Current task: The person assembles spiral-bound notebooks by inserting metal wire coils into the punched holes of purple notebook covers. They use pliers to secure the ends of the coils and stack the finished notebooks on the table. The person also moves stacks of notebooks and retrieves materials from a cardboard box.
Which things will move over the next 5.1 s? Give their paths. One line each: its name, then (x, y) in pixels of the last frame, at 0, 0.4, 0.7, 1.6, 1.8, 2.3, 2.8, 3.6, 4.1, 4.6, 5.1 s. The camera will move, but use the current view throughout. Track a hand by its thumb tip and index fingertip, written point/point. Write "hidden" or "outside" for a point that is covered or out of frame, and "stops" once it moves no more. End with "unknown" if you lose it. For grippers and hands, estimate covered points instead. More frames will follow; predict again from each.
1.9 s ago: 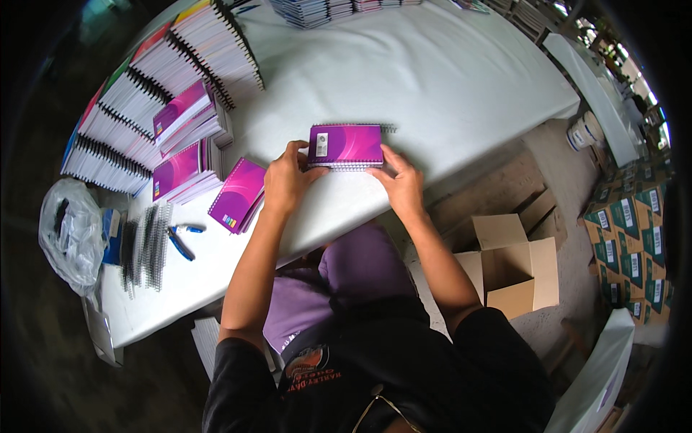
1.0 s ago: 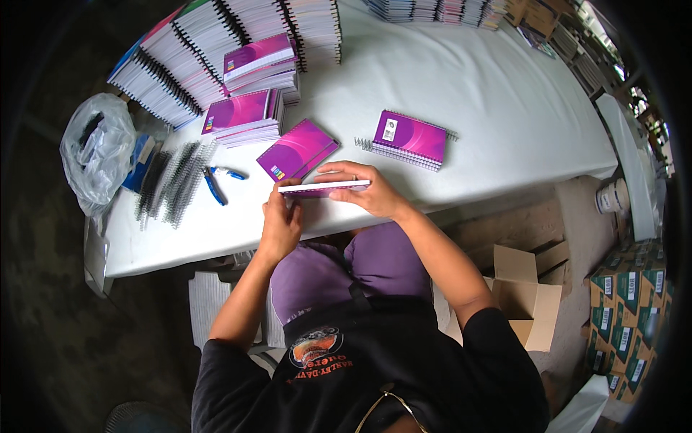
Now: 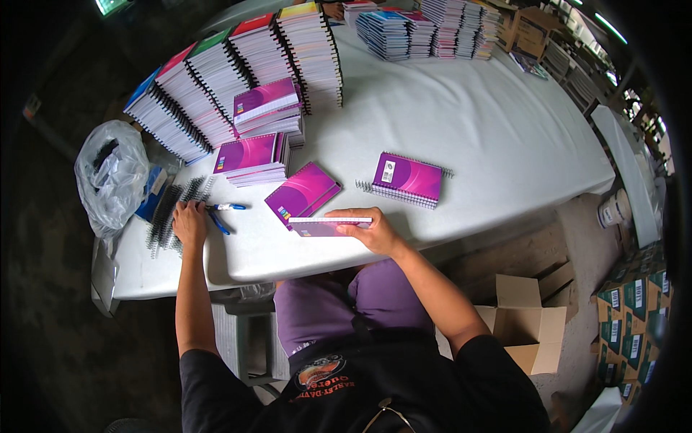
purple notebook: (329, 226) (331, 225) (334, 222) (330, 224) (333, 227) (326, 231) (326, 229) (315, 243) (321, 242) (323, 240) (323, 254)
black wire coil: hidden hidden (242, 213) (271, 219) (276, 222) (243, 251) (272, 223) (259, 228) (263, 230) (243, 234) (270, 236)
left hand: (203, 204)/(195, 203) (185, 191)/(180, 190) (247, 205)/(249, 204) (290, 220)/(282, 196) (294, 232)/(291, 203) (285, 216)/(291, 224) (288, 227)/(289, 212) (306, 263)/(260, 221) (288, 230)/(270, 196) (299, 240)/(285, 200) (323, 298)/(299, 245)
right hand: (339, 229)/(328, 216) (339, 229)/(331, 214) (341, 227)/(333, 211) (340, 226)/(329, 214) (340, 231)/(330, 219) (337, 234)/(326, 222) (336, 234)/(327, 221) (329, 247)/(320, 229) (334, 243)/(325, 229) (331, 244)/(319, 229) (327, 254)/(313, 239)

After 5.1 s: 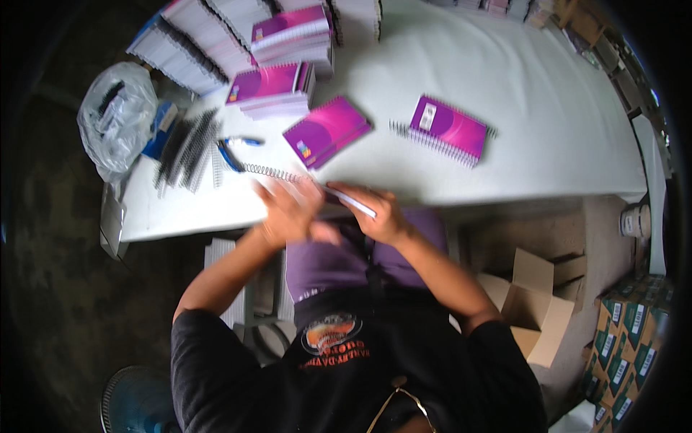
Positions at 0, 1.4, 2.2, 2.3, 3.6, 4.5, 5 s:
purple notebook: (342, 200) (335, 205) (335, 190) (335, 188) (470, 93) (447, 122) (447, 122)
purple notebook: (327, 131) (327, 131) (327, 131) (327, 131) (327, 131) (364, 181) (355, 176)
black wire coil: (283, 175) (293, 179) (307, 189) (308, 185) (490, 66) (459, 106) (459, 106)
left hand: (337, 248)/(316, 187) (344, 243)/(317, 178) (344, 193)/(349, 168) (345, 188)/(347, 167) (454, 104)/(432, 71) (334, 195)/(343, 166) (289, 166)/(293, 148)
right hand: (347, 200)/(332, 183) (332, 208)/(320, 181) (337, 192)/(329, 184) (335, 192)/(329, 186) (500, 130)/(498, 107) (389, 160)/(372, 154) (366, 177)/(356, 161)

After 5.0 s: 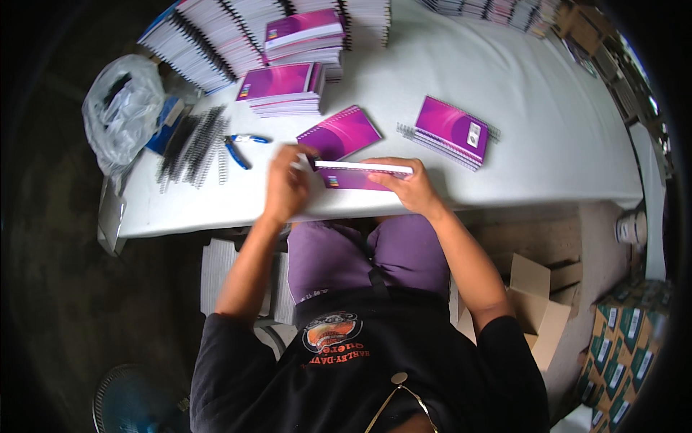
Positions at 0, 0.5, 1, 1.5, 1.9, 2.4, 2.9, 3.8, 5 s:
purple notebook: (361, 175) (351, 167) (353, 168) (351, 171) (338, 194) (338, 207) (341, 200) (347, 197) (449, 120)
black wire coil: hidden (216, 126) (272, 181) (283, 160) (280, 168) (273, 175) (284, 176) (311, 180) (459, 107)
left hand: (294, 166)/(299, 147) (225, 129)/(225, 131) (300, 151)/(300, 176) (318, 167)/(308, 130) (333, 235)/(309, 177) (347, 234)/(311, 165) (365, 230)/(346, 171) (357, 198)/(361, 182) (347, 162)/(335, 130)
right hand: (371, 176)/(362, 161) (366, 172)/(354, 155) (366, 173)/(356, 157) (360, 180)/(352, 161) (347, 200)/(335, 183) (341, 205)/(333, 175) (337, 207)/(339, 159) (339, 195)/(350, 143) (433, 186)/(417, 174)

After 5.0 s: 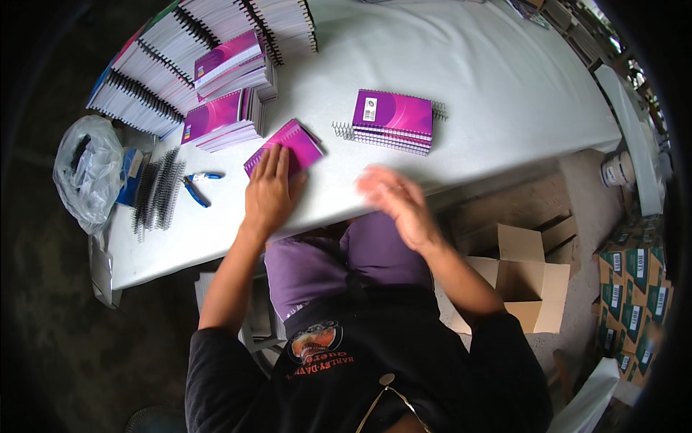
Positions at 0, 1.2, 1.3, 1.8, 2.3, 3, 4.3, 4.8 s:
purple notebook: (285, 150) (299, 190) (292, 178) (303, 168) (293, 184) (300, 177) (298, 181) (298, 189)
black wire coil: hidden hidden hidden hidden hidden (150, 158) (219, 221) (237, 189)
bunch of black wire coils: (163, 191) (163, 191) (163, 191) (163, 191) (157, 187) (186, 187) stops
left hand: (301, 175)/(284, 147) (301, 218)/(249, 171) (289, 182)/(245, 159) (306, 176)/(260, 149) (180, 174)/(168, 173) (164, 156)/(165, 161) (250, 166)/(249, 188) (283, 189)/(257, 153)
right hand: (385, 182)/(370, 173) (316, 177)/(301, 158) (308, 166)/(296, 151) (315, 171)/(315, 149) (313, 188)/(298, 166) (316, 179)/(303, 164) (317, 183)/(302, 170) (314, 192)/(301, 177)

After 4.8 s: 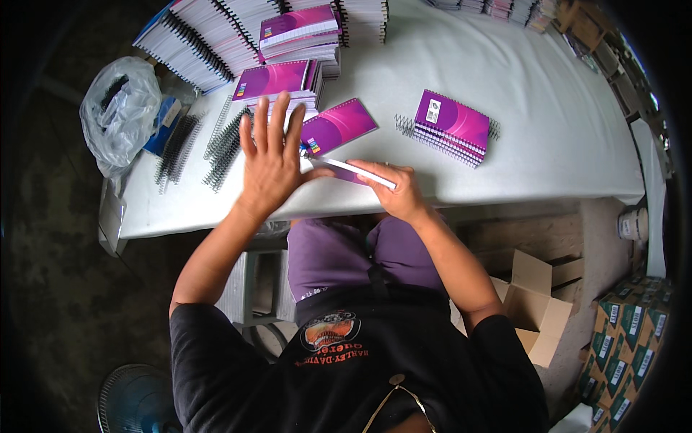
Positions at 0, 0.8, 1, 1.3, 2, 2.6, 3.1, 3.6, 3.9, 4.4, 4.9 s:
purple notebook: (351, 172) (332, 190) (342, 184) (362, 164) (356, 174) (347, 198) (344, 201) (347, 187) (355, 188) (463, 76) (453, 118)
black wire coil: (283, 159) (301, 178) (301, 160) (301, 141) (303, 154) (303, 174) (305, 175) (322, 176) (321, 175) (481, 79) (463, 103)
left hand: (331, 170)/(312, 127) (306, 124)/(302, 108) (321, 102)/(307, 88) (319, 148)/(316, 149) (347, 185)/(325, 131) (352, 226)/(329, 163) (351, 215)/(320, 156) (355, 194)/(364, 173) (359, 193)/(363, 179) (448, 93)/(452, 82) (397, 100)/(388, 86)
right hand: (361, 179)/(353, 161) (339, 201)/(330, 191) (350, 188)/(341, 172) (374, 166)/(366, 153) (364, 180)/(357, 160) (354, 197)/(344, 178) (340, 201)/(331, 177) (343, 191)/(338, 178) (345, 192)/(343, 189) (503, 136)/(507, 130) (489, 134)/(491, 136)

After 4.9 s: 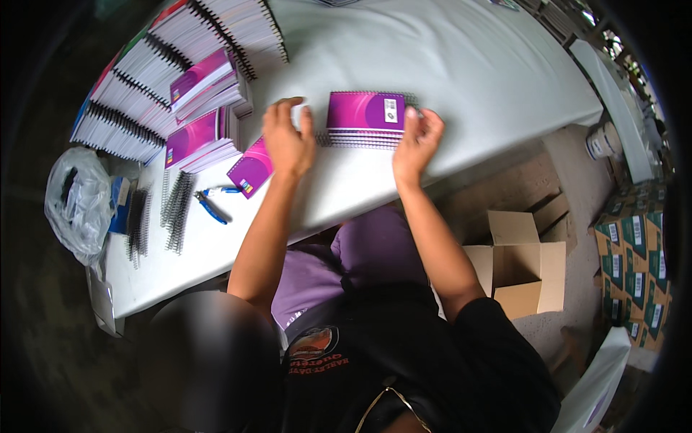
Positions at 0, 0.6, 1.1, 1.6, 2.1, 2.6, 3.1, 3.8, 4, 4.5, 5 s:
purple notebook: (253, 167) (289, 193) (287, 190) (287, 187) (287, 190) (285, 196) (282, 222) (292, 226) (296, 224) (306, 214) (306, 217)
black wire coil: hidden hidden (165, 205) (223, 213) (224, 240) (224, 201) (221, 214) (243, 213) (248, 212) (265, 208) (271, 202)
left hand: (303, 116)/(291, 106) (275, 209)/(267, 180) (171, 200)/(165, 200) (236, 195)/(240, 209) (234, 185)/(242, 209) (263, 200)/(225, 162) (281, 249)/(231, 214) (306, 254)/(263, 210) (317, 248)/(272, 195) (306, 215)/(306, 194) (312, 216)/(306, 195)
right hand: (403, 112)/(407, 113) (313, 196)/(306, 182) (301, 190)/(286, 177) (303, 187)/(288, 172) (303, 190)/(287, 178) (299, 200)/(284, 186) (293, 223)/(272, 210) (290, 231)/(273, 210) (290, 228)/(275, 203) (295, 212)/(290, 176) (297, 217)/(291, 181)

